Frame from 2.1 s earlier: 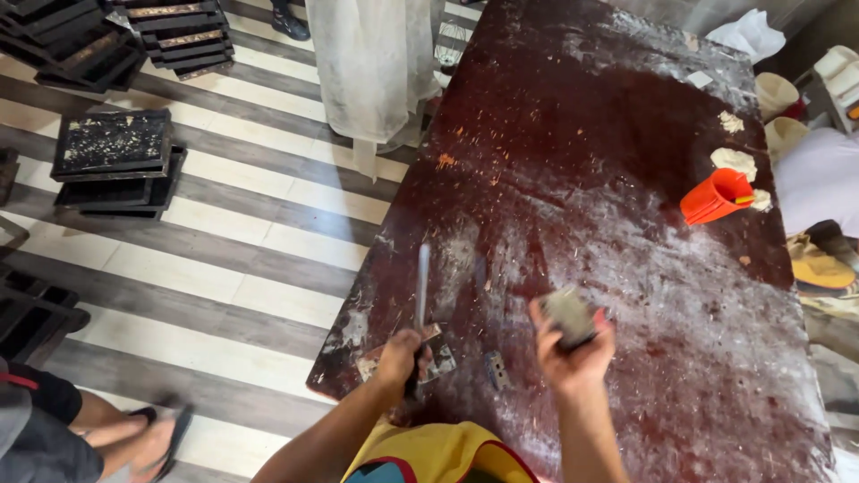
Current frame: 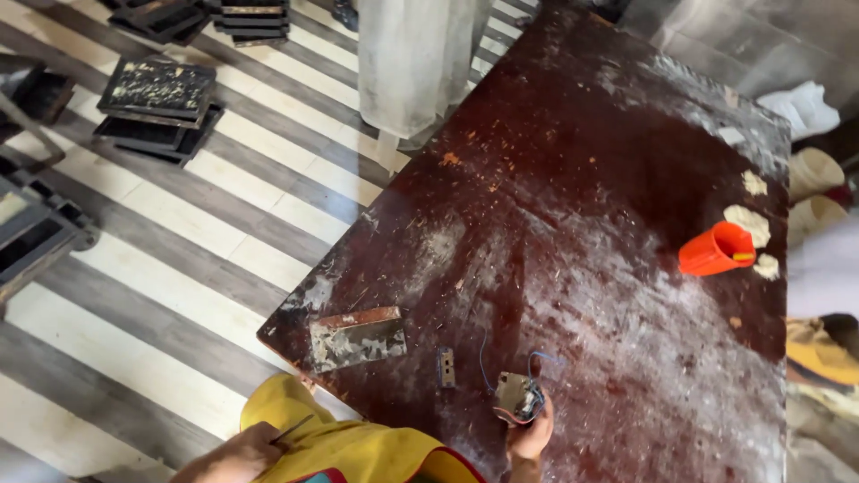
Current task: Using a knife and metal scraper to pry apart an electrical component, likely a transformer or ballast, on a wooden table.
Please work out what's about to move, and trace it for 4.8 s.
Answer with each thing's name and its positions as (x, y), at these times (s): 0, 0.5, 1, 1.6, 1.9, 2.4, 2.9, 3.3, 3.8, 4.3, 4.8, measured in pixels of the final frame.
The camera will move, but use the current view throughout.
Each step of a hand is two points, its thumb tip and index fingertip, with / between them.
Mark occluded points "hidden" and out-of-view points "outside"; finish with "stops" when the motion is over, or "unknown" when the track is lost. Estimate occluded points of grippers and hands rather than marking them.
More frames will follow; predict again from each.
long serrated knife with black handle: hidden (217, 400) (360, 333) (381, 310) (381, 311) (377, 313) (371, 311) (357, 311) (370, 311) stops
boxy electrical component with blue and red wires: (517, 397) (529, 392) (480, 385) (505, 391) (506, 392) (505, 388) (504, 386) (508, 383) (492, 384) (503, 386) (501, 387)
right hand: (542, 400)/(538, 380) (548, 403)/(554, 373) (508, 384)/(498, 355) (535, 389)/(520, 353) (531, 384)/(521, 353) (538, 384)/(522, 348) (536, 381)/(521, 347) (526, 384)/(527, 349) (514, 388)/(514, 355) (532, 384)/(523, 351) (529, 383)/(525, 354)

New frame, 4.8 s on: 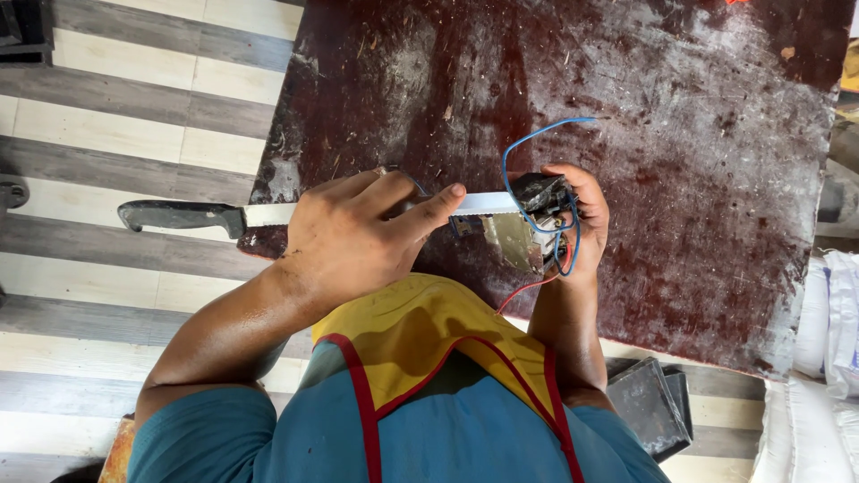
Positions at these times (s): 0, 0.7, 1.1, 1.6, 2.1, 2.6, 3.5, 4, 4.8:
long serrated knife with black handle: (319, 211) (323, 233) (339, 239) (360, 254) (340, 250) (342, 248) (327, 161) (357, 169) (357, 169)
boxy electrical component with blue and red wires: (530, 223) (529, 225) (532, 229) (519, 231) (520, 228) (505, 220) (529, 220) (509, 228) (503, 226)
left hand: (433, 217)/(465, 190) (405, 236)/(434, 205) (419, 241)/(443, 214) (432, 257)/(443, 207) (415, 244)/(452, 206) (440, 235)/(444, 214) (394, 189)/(413, 187) (474, 191)/(485, 175) (475, 214)/(491, 191)
right hand: (564, 212)/(553, 172) (545, 229)/(550, 174) (547, 242)/(555, 179) (523, 243)/(540, 187) (527, 236)/(539, 180) (515, 227)/(521, 174) (569, 204)/(523, 180) (546, 212)/(515, 202) (534, 206)/(503, 200)

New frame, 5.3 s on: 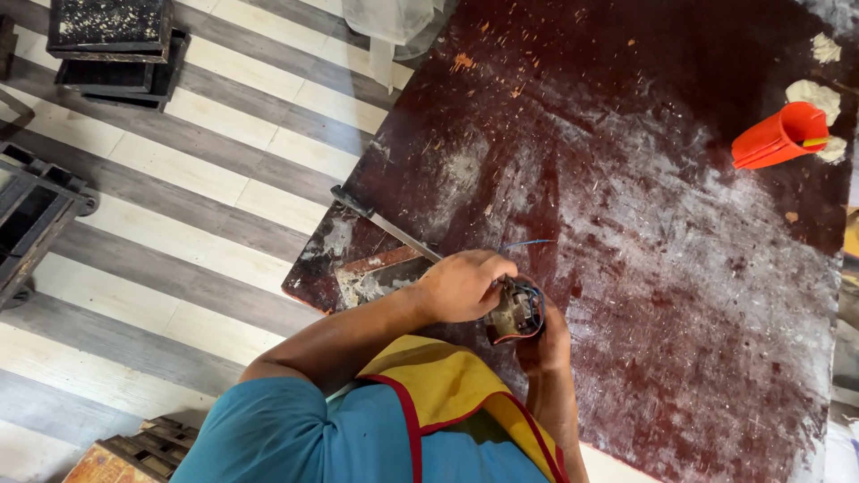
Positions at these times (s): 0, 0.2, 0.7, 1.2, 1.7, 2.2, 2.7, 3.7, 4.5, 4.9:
long serrated knife with black handle: (408, 240) (408, 240) (408, 240) (390, 229) (484, 239) (449, 254) (434, 253) (468, 288) (424, 328) (415, 282)
boxy electrical component with blue and red wires: (514, 310) (521, 307) (575, 318) (567, 325) (572, 321) (569, 322) (566, 322) (561, 304) (557, 291) (551, 304)
left hand: (497, 289)/(510, 272) (487, 273)/(498, 256) (449, 287)/(458, 280) (435, 269)/(439, 266) (498, 290)/(519, 254) (514, 305)/(530, 276) (512, 310)/(526, 282) (512, 281)/(510, 283) (504, 269)/(513, 257) (498, 309)/(524, 282)
right hand: (544, 293)/(516, 276) (556, 300)/(531, 282) (604, 326)/(579, 310) (610, 329)/(583, 297) (621, 317)/(586, 279) (612, 321)/(583, 279) (600, 319)/(587, 281) (586, 301)/(585, 266) (567, 295)/(584, 262) (589, 292)/(570, 263)

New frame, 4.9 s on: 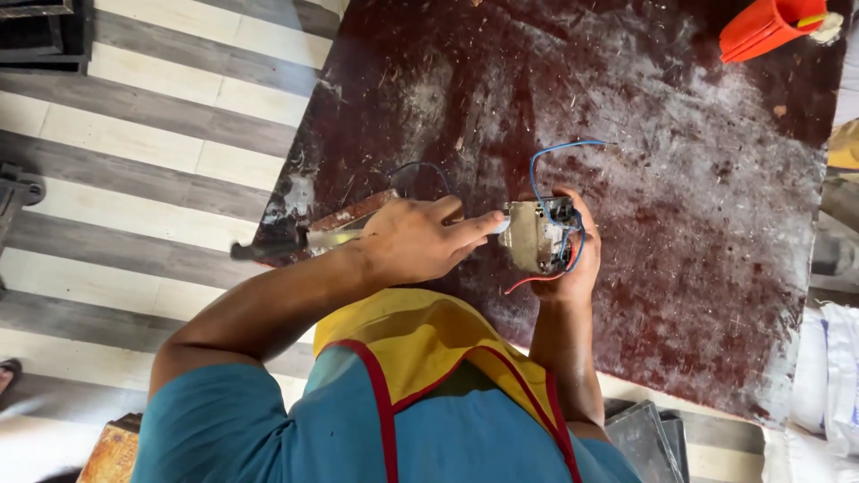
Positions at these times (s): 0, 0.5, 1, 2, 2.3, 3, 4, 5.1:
long serrated knife with black handle: (365, 236) (350, 227) (349, 225) (385, 280) (381, 220) (399, 205) (400, 201) (394, 205)
left hand: (478, 249)/(505, 216) (461, 236)/(502, 207) (465, 230)/(505, 207) (478, 195)/(482, 183) (483, 212)/(486, 200) (488, 222)/(485, 201) (493, 216)/(486, 196) (485, 218)/(484, 191)
right hand: (578, 219)/(557, 188) (581, 222)/(555, 188) (578, 214)/(558, 186) (555, 229)/(559, 185) (559, 223)/(554, 186) (555, 224)/(557, 184) stops

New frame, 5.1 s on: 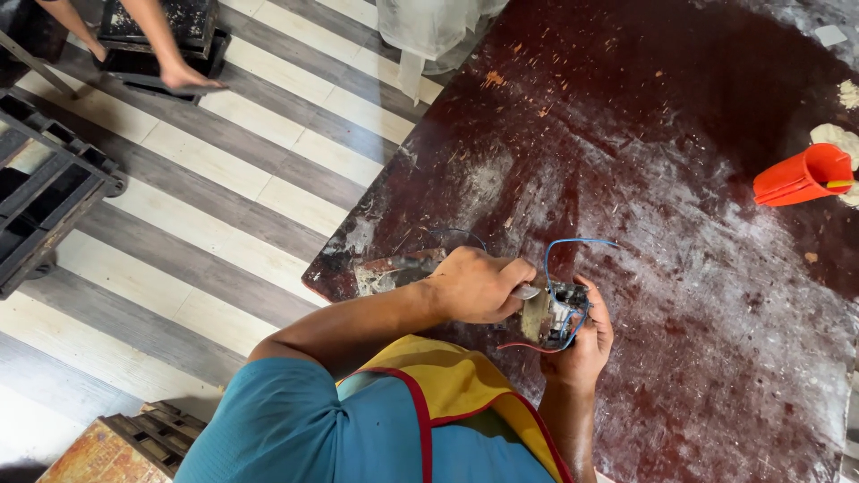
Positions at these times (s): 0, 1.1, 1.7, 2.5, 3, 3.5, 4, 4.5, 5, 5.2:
left hand: (519, 296)/(523, 272) (524, 290)/(522, 269) (518, 296)/(528, 271) (519, 292)/(521, 266) (516, 294)/(516, 266) (517, 286)/(517, 263) (511, 277)/(510, 265) (514, 289)/(503, 265) (516, 285)/(515, 259) (517, 289)/(515, 262)

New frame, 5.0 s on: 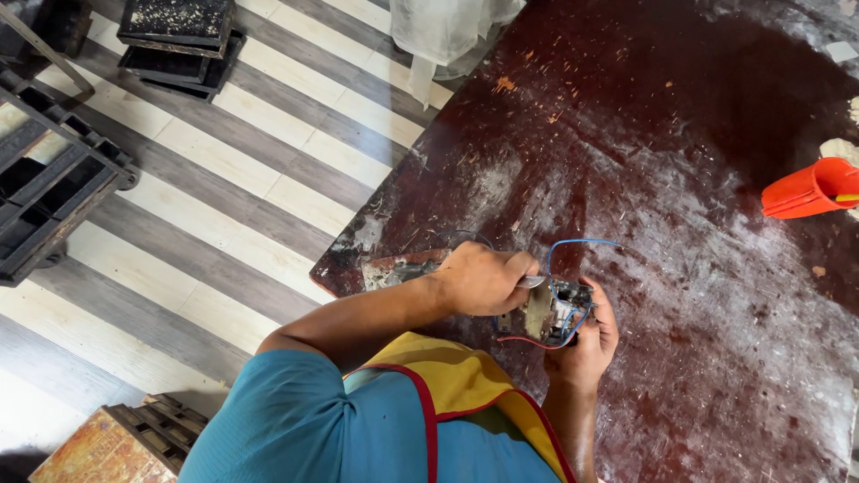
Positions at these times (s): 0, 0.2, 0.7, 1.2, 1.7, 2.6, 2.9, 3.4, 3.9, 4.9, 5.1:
long serrated knife with black handle: (448, 272) (456, 264) (447, 262) (391, 256) (414, 278) (458, 273) (459, 269) (461, 265) (461, 260) (462, 235) (456, 231)
boxy electrical component with blue and red wires: (556, 310) (552, 309) (544, 315) (579, 324) (584, 338) (572, 323) (571, 324) (572, 325) (576, 326) (553, 312) (546, 310)
left hand: (525, 291)/(526, 265) (526, 296)/(526, 268) (521, 292)/(510, 275) (459, 276)/(454, 277) (481, 289)/(461, 291) (548, 331)/(558, 315) (549, 333)/(563, 315) (548, 343)/(573, 323) (548, 343)/(572, 327) (549, 321)/(559, 308) (545, 319)/(553, 305)
right hand: (582, 308)/(585, 280) (578, 307)/(581, 279) (570, 313)/(572, 283) (609, 338)/(596, 321) (621, 349)/(600, 308) (633, 356)/(597, 303) (629, 363)/(596, 303) (635, 369)/(598, 305) (637, 369)/(600, 304) (615, 318)/(561, 297) (608, 314)/(552, 297)

